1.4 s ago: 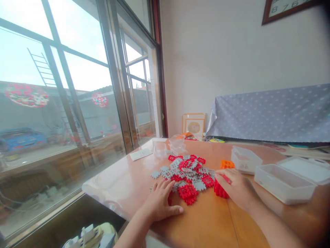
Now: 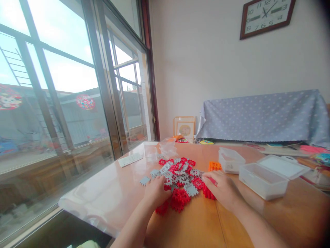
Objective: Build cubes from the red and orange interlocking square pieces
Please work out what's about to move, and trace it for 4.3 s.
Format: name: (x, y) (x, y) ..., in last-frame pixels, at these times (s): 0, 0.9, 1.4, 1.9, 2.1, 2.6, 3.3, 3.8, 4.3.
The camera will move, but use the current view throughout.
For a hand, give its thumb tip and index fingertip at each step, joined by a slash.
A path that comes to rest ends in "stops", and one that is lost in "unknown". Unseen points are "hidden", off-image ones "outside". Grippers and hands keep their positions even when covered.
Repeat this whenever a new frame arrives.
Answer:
red interlocking cube: (209, 189) (206, 183) (203, 180) (200, 180) (203, 177) (209, 182) (206, 186) stops
red square piece: (167, 187) (179, 165) (189, 171) (195, 177) hidden hidden hidden hidden hidden
red square piece: (180, 198) (180, 198) (180, 198) (180, 198) (180, 198) (180, 198) (180, 198) (179, 194) (176, 180)
left hand: (168, 192)/(167, 186) (178, 162)/(177, 160) (186, 169)/(186, 162) (195, 173)/(194, 168) (193, 171)/(195, 166) (180, 162)/(183, 163) (169, 158)/(173, 161) (167, 158)/(171, 162) (166, 158)/(169, 161)
right hand: (205, 179)/(203, 179) (202, 177)/(198, 173) (197, 181)/(198, 167) (196, 188)/(194, 167) (203, 182)/(200, 164) (216, 182)/(210, 170) (196, 186)/(194, 185) (179, 196)/(178, 193) (174, 178)/(175, 178)

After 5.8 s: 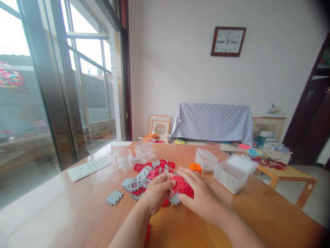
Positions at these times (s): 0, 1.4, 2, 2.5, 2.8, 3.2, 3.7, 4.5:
red interlocking cube: (183, 188) (193, 191) stops
pile of red and grey square pieces: (148, 179) (148, 179) (148, 179) (157, 179) (156, 180) (155, 179) (151, 179) (148, 180)
left hand: (176, 181)/(175, 181) (176, 179)/(185, 184) (176, 183)/(178, 181) (177, 186)/(175, 181) (160, 180)/(161, 178) (168, 172)/(168, 171) (173, 181)/(174, 181) (180, 180)/(180, 180)
right hand: (183, 192)/(177, 173) (200, 186)/(197, 172) (210, 172)/(205, 179) (212, 172)/(207, 179) (213, 171)/(208, 179) (211, 171)/(207, 178) (211, 170)/(208, 177) (214, 168)/(210, 175)

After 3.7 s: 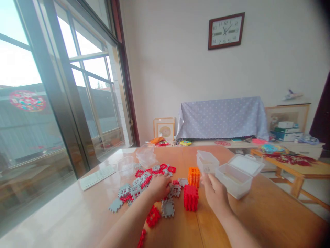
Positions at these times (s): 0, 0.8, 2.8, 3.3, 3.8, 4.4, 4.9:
left hand: (169, 188)/(171, 188) (177, 186)/(177, 186) (179, 163)/(197, 173) (181, 163)/(199, 174) (180, 162)/(196, 172) (188, 203)/(186, 179) (179, 192)/(182, 189)

